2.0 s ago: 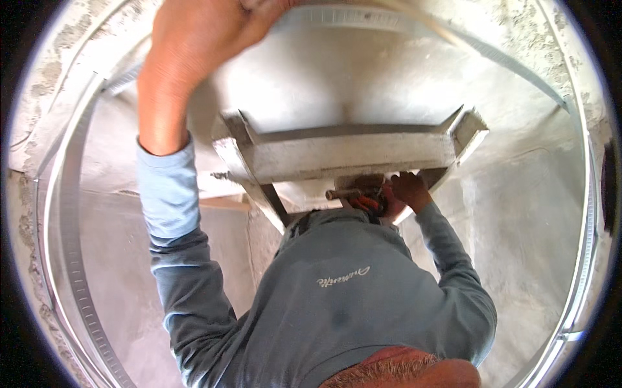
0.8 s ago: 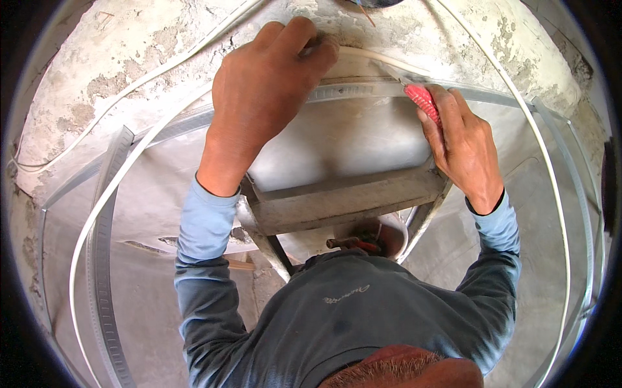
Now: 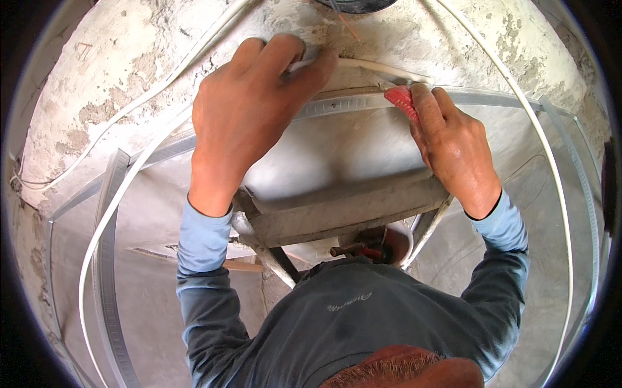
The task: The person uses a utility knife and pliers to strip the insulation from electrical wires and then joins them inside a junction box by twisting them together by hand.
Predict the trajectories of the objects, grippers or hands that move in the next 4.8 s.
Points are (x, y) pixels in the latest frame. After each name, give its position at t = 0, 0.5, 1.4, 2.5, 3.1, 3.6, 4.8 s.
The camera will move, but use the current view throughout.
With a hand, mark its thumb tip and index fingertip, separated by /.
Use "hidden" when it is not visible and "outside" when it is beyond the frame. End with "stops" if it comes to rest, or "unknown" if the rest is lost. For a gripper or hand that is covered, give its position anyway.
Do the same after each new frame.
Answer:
red utility knife: (400, 99) (407, 100) (424, 105) (438, 108) (442, 110) (446, 111) (454, 112)
left hand: (300, 72)/(313, 67) (281, 80)/(322, 59) (280, 77)/(325, 59) (278, 76)/(325, 57) (272, 78)/(321, 56) (273, 80)/(321, 57) (280, 80)/(322, 58)
right hand: (418, 119)/(417, 89) (427, 117)/(424, 95) (439, 127)/(439, 103) (450, 130)/(451, 104) (457, 132)/(456, 105) (459, 130)/(460, 108) (466, 132)/(468, 114)

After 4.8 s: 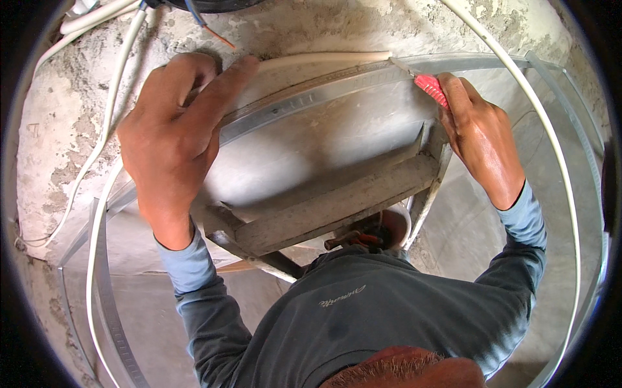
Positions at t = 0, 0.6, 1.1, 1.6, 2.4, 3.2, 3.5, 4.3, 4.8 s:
white electrical cable: (113, 175) (135, 205) (149, 227) (157, 257) (216, 214) (213, 189) (209, 190) (208, 175) (216, 196)
red utility knife: (428, 85) (419, 216) hidden hidden hidden hidden hidden hidden hidden
left hand: (212, 99)/(246, 63) (254, 122)/(261, 94) (266, 141)/(259, 127) (271, 172)/(267, 158) (418, 133)/(412, 124) (423, 131)/(417, 128) (397, 117)/(392, 112) (382, 107)/(373, 103) (365, 95)/(356, 95)
right hand: (445, 106)/(444, 85) (423, 225)/(417, 215) (378, 217)/(378, 206) (480, 130)/(447, 121) (474, 127)/(451, 110) (448, 117)/(426, 100) (443, 113)/(417, 91) (417, 107)/(394, 89) (398, 94)/(375, 79)

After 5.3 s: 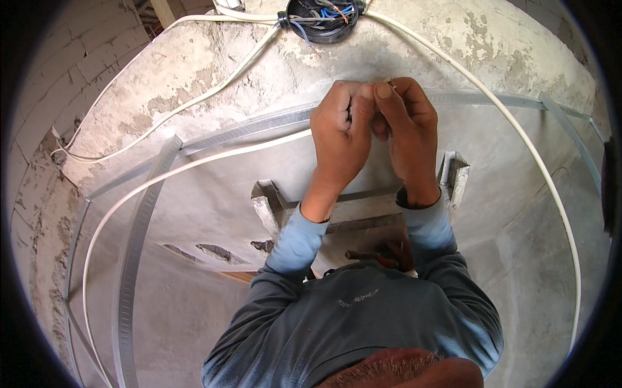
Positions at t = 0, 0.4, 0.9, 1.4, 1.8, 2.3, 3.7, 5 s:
white electrical cable: (277, 142) (277, 145) (261, 148) (254, 143) (218, 145) (193, 143) (247, 159) (250, 130)
left hand: (366, 88)/(370, 100) (358, 82)/(369, 104) (335, 82)/(345, 109) (358, 100)/(355, 92) (286, 72)/(293, 76) (235, 64)/(249, 66) (352, 101)/(350, 89) (346, 88)/(342, 80)
right hand: (383, 88)/(376, 91) (387, 95)/(377, 90) (374, 99)/(368, 101) (362, 93)/(361, 97) (345, 104)/(336, 124) (318, 115)/(340, 154) (406, 89)/(412, 91) (391, 243)/(393, 236)

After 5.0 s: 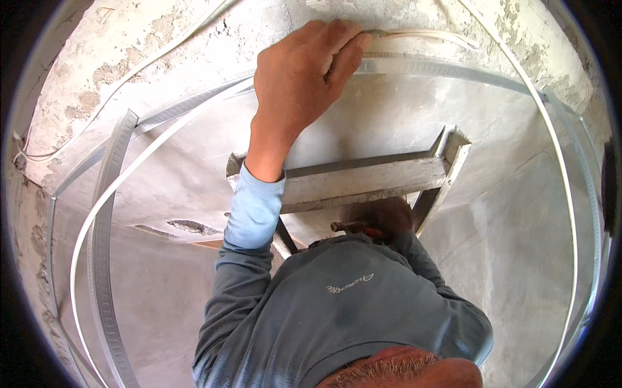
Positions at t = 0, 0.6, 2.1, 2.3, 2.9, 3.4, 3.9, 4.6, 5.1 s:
white electrical cable: (224, 95) (253, 135) (249, 132) (248, 133) (237, 126) (235, 123) (223, 141) (219, 136) (222, 122)
red utility knife: hidden (452, 183) (395, 93) (389, 83) (382, 85) (381, 91) (358, 86) (385, 102) (418, 115)
left hand: (359, 44)/(351, 34) (367, 85)/(350, 81) (355, 92)/(341, 96) (356, 87)/(340, 93) (354, 87)/(332, 92) (351, 85)/(329, 99) (347, 125)/(341, 136) (336, 135)/(327, 120) (331, 117)/(334, 97)
right hand: (375, 211)/(376, 203) (446, 202)/(435, 180) (390, 107)/(392, 94) (388, 105)/(390, 99) (383, 106)/(389, 95) (383, 107)/(381, 91) (358, 107)/(360, 85) (362, 115)/(370, 95) (382, 129)/(387, 115)

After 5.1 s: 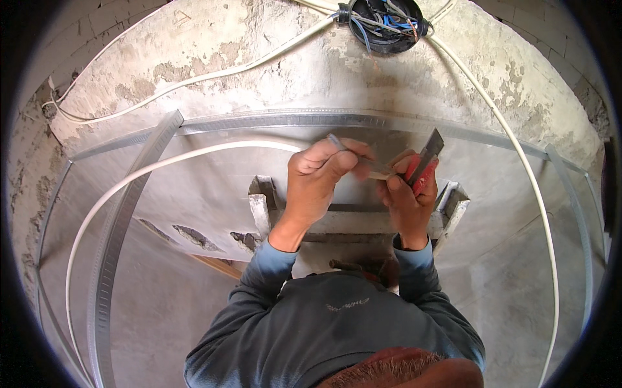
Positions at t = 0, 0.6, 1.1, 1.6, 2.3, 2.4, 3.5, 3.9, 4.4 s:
white electrical cable: (262, 144) (259, 134) (267, 143) (257, 141) (271, 146) (270, 148) (262, 156) (266, 155) (257, 153)
red utility knife: (422, 167) (385, 263) hidden hidden hidden hidden hidden hidden hidden
left hand: (350, 158)/(356, 143) (350, 149)/(359, 133) (373, 174)/(382, 166) (363, 159)/(360, 147) (376, 169)/(370, 163) (375, 167)/(372, 164) (361, 126)/(371, 138) (374, 167)/(393, 138) (370, 149)/(376, 135)
right hand: (390, 176)/(396, 165) (392, 259)/(392, 249) (378, 265)/(385, 255) (374, 271)/(372, 269) (387, 167)/(386, 162) (389, 166)/(385, 162) (388, 158)/(393, 156) (387, 141)/(390, 136) (375, 135)/(385, 132)

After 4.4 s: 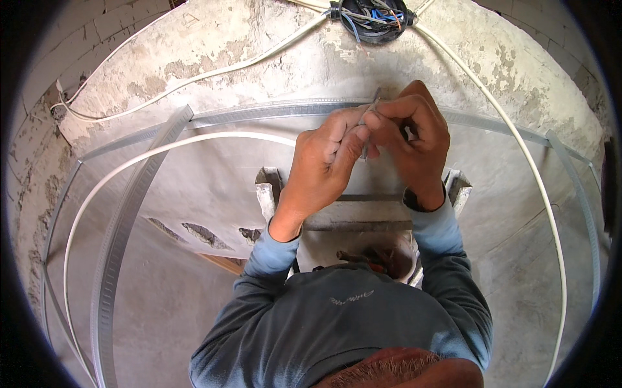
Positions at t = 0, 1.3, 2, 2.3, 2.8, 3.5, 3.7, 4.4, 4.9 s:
white electrical cable: (262, 136) (275, 125) (245, 125) (269, 133) (286, 126) (281, 136) (279, 136) (293, 143) (313, 144)
left hand: (366, 130)/(372, 117) (363, 123)/(357, 121) (325, 114)/(329, 107) (376, 119)/(383, 117) (390, 123)/(386, 120) (391, 144)/(390, 150) (389, 138)/(383, 144) (385, 117)/(392, 103) (407, 119)/(414, 112)
right hand: (370, 116)/(379, 113) (390, 99)/(394, 98) (424, 89)/(414, 87) (416, 77)/(408, 68) (397, 115)/(412, 111) (410, 134)/(412, 127) (406, 129)/(412, 125) (441, 220)/(444, 223) (406, 265)/(405, 260)

